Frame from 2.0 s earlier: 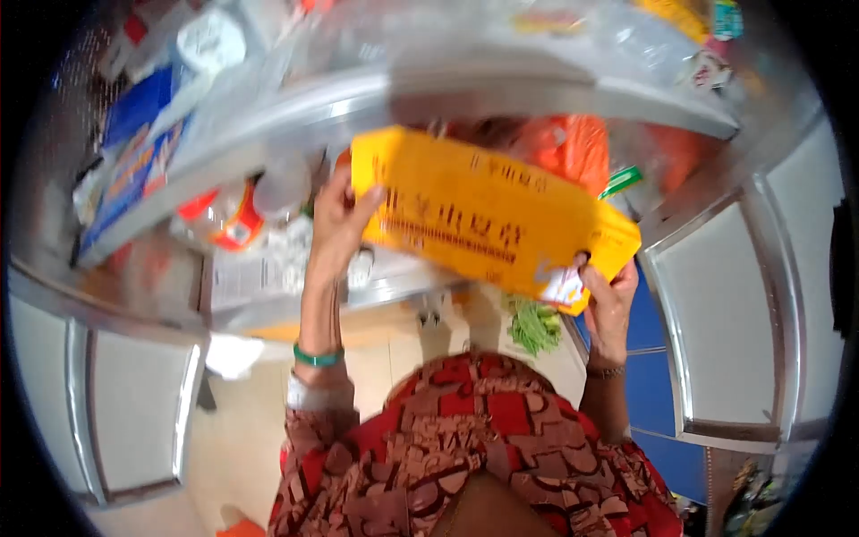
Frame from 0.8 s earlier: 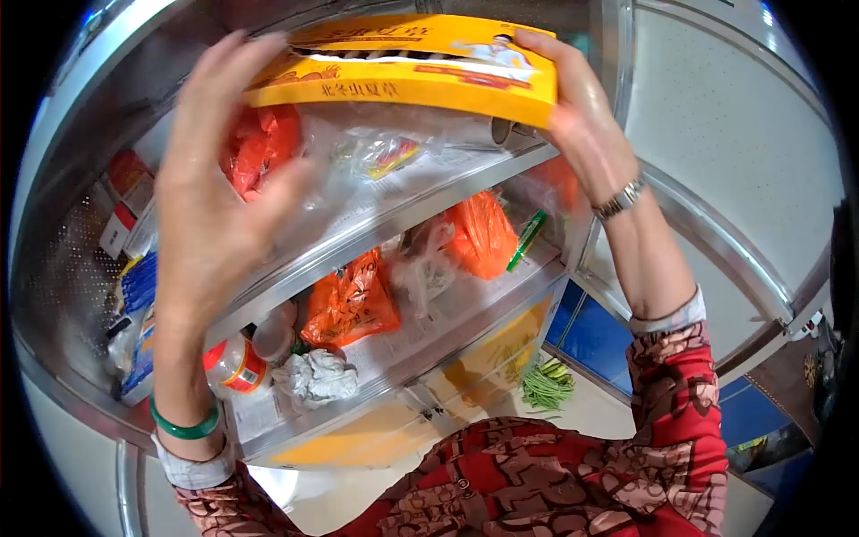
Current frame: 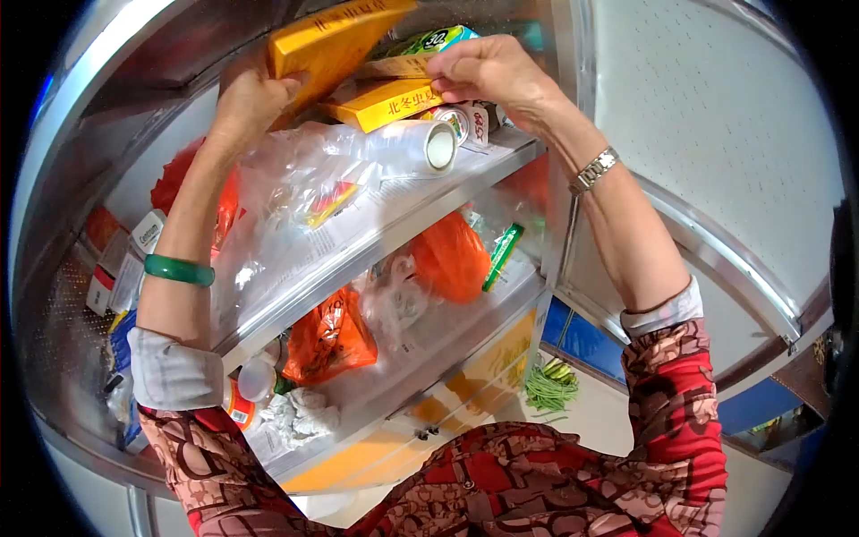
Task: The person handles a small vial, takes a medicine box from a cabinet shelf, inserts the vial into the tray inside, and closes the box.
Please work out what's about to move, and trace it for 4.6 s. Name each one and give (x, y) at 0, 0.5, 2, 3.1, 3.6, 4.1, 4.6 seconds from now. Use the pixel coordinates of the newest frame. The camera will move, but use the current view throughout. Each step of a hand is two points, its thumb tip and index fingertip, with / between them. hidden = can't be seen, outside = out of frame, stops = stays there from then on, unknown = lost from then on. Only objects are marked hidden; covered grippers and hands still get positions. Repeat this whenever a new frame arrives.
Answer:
yellow cordyceps medicine box: (329, 47) (286, 55) (395, 99) (380, 179) (380, 179) (380, 179) hidden
yellow cordyceps medicine box: (387, 102) (351, 112) (349, 25) (225, 377) (302, 522) (350, 529) (384, 530)
left hand: (298, 81)/(285, 77) (279, 79)/(266, 69) (357, 116)/(371, 92) (191, 413)/(190, 365) (261, 527)/(251, 496) outside/(294, 501) outside/(308, 517)
right hand: (441, 66)/(432, 72) (369, 135)/(371, 96) (373, 17)/outside (509, 481)/(495, 313) (415, 500)/(383, 466) (443, 514)/(413, 498) (449, 534)/(420, 530)

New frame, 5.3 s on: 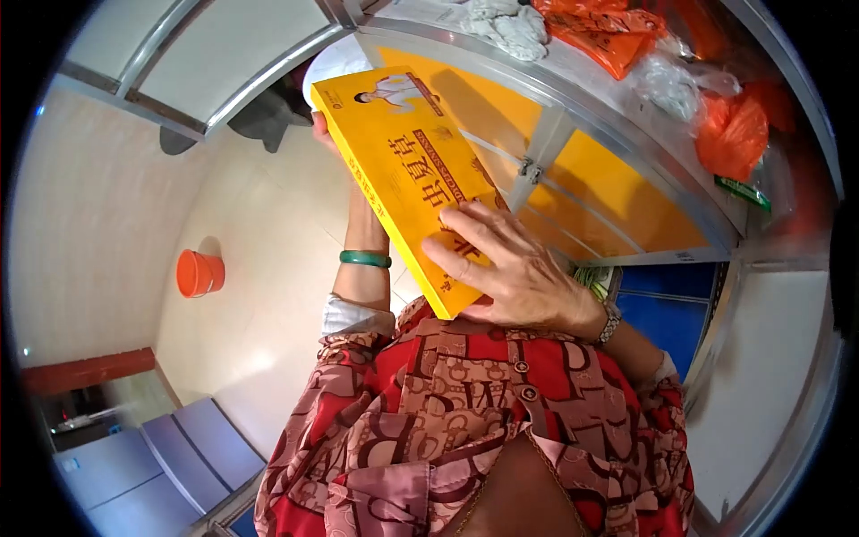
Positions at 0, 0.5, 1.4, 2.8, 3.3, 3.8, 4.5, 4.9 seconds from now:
yellow cordyceps medicine box: (409, 181) (417, 188) (460, 149) (462, 137) (469, 142) (457, 156) (463, 208) (425, 233)
left hand: (323, 116)/(369, 93) (354, 100)/(404, 90) (429, 82)/(430, 81) (390, 98)/(430, 107) (409, 87)/(440, 89) (435, 47)/(448, 31) (396, 90)/(424, 100) (384, 141)/(413, 151)
right hand: (457, 310)/(432, 246) (471, 212)/(453, 196) (494, 129)/(489, 111) (509, 111)/(500, 90) (520, 90)/(500, 87) (501, 104)/(464, 109) (452, 178)/(437, 189) (439, 270)/(438, 203)

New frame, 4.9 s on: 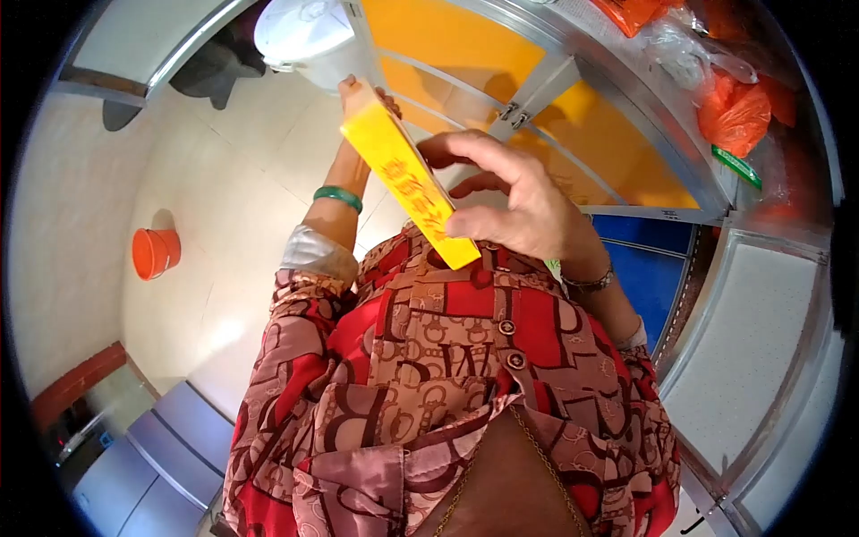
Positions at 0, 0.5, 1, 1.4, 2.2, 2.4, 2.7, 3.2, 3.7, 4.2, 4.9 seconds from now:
yellow cordyceps medicine box: (407, 181) (334, 162) (344, 162) (367, 167) (433, 140) (447, 151) (421, 178) (409, 170) (418, 114) (409, 110) (413, 120)
left hand: (350, 79)/(384, 89) (371, 132)/(410, 145) (455, 165)/(493, 188) (484, 175)/(522, 197) (402, 128)/(409, 107) (357, 109)/(396, 88) (271, 104)/(344, 73) (312, 77)/(352, 68) (345, 44)/(368, 37) (324, 47)/(364, 45) (382, 103)/(378, 80)
right hand: (446, 229)/(434, 145) (358, 269)/(315, 164) (363, 244)/(342, 71) (400, 141)/(415, 122) (460, 113)/(468, 94) (469, 104)/(462, 93) (447, 119)/(422, 124) (426, 127)/(410, 131) (459, 29)/(435, 41) (466, 45)/(431, 58) (431, 115)/(439, 94)

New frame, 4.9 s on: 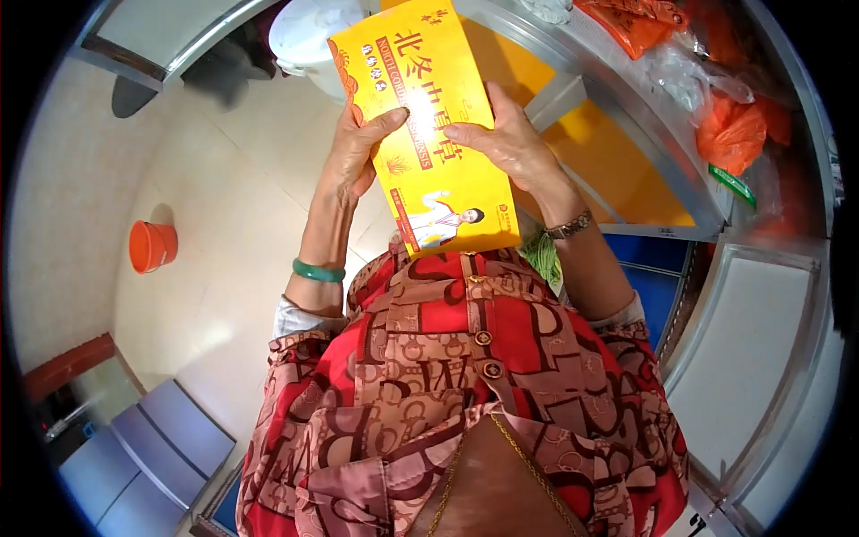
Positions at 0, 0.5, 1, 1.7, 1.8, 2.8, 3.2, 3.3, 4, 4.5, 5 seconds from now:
yellow cordyceps medicine box: (429, 128) (431, 128) (415, 127) (408, 112) (406, 113) (393, 106) (366, 99) (364, 97) (377, 109) (369, 112) (405, 119)
left hand: (402, 108)/(398, 86) (418, 123)/(406, 92) (370, 87)/(391, 86) (356, 88)/(381, 80) (356, 89)/(384, 79) (342, 97)/(367, 83) (309, 97)/(329, 84) (307, 99)/(324, 87) (326, 112)/(344, 98) (310, 114)/(329, 100) (368, 119)/(404, 109)
right hand: (448, 123)/(455, 104) (451, 123)/(460, 102) (464, 100)/(451, 106) (451, 133)/(454, 98) (440, 140)/(447, 99) (451, 133)/(455, 138) (461, 128)/(458, 131) (460, 125)/(456, 129) (453, 122)/(451, 127) (448, 128)/(448, 139) (432, 125)/(433, 144)

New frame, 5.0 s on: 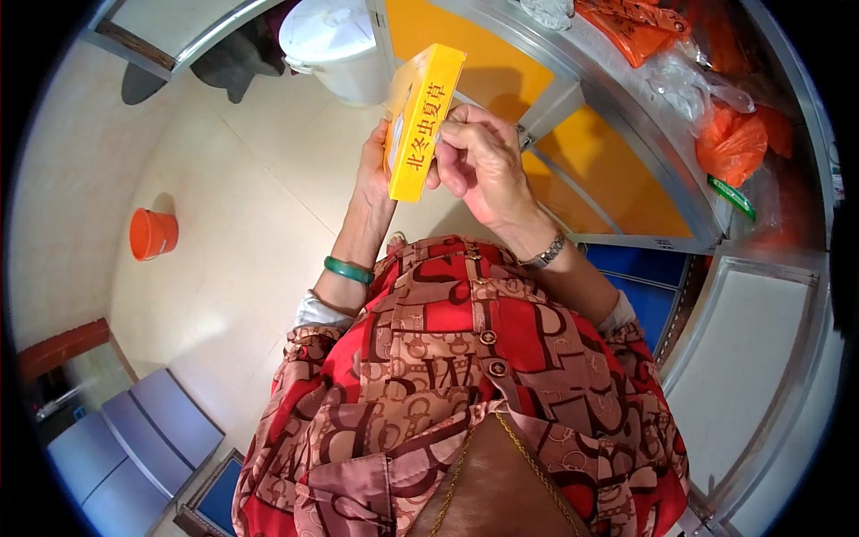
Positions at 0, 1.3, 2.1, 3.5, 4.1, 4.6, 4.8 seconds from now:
yellow cordyceps medicine box: (419, 118) (382, 119) (364, 136) (346, 129) (347, 144) (352, 135) (356, 142)
left hand: (380, 116)/(417, 109) (327, 106)/(355, 91) (334, 107)/(363, 105) (292, 119)/(364, 93) (297, 134)/(343, 101) (318, 132)/(363, 100) (299, 127)/(358, 98)
right hand: (448, 124)/(447, 143) (433, 145)/(435, 167) (408, 195)/(421, 212) (387, 213)/(380, 190) (354, 166)/(359, 133) (370, 156)/(373, 129) (380, 166)/(372, 142)

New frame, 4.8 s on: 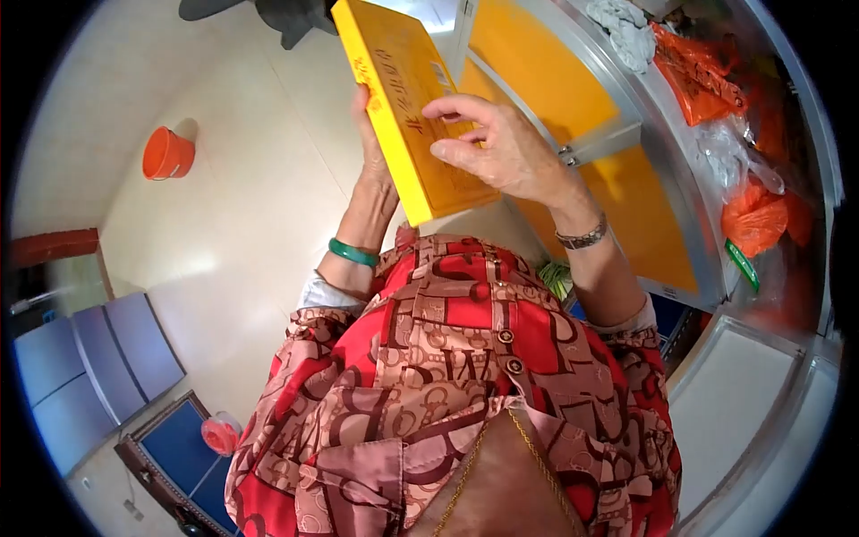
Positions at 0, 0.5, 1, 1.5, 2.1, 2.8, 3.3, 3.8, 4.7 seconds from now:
yellow cordyceps medicine box: (413, 114) (403, 102) (423, 95) (483, 76) (456, 88) (438, 104) (601, 108) (665, 71) (678, 26)
left hand: (362, 83)/(425, 72) (326, 85)/(400, 61) (351, 97)/(417, 76) (430, 96)/(435, 80) (398, 73)/(437, 97) (420, 102)/(472, 122) (485, 64)/(526, 86) (618, 28)/(632, 62) outside
right hand: (440, 146)/(434, 119) (458, 206)/(445, 165) (501, 81)/(487, 60) (540, 64)/(526, 43) (521, 154)/(503, 83) (494, 100)/(507, 46) (646, 110)/(638, 102) (673, 108)/(702, 90) (697, 114)/(706, 52)

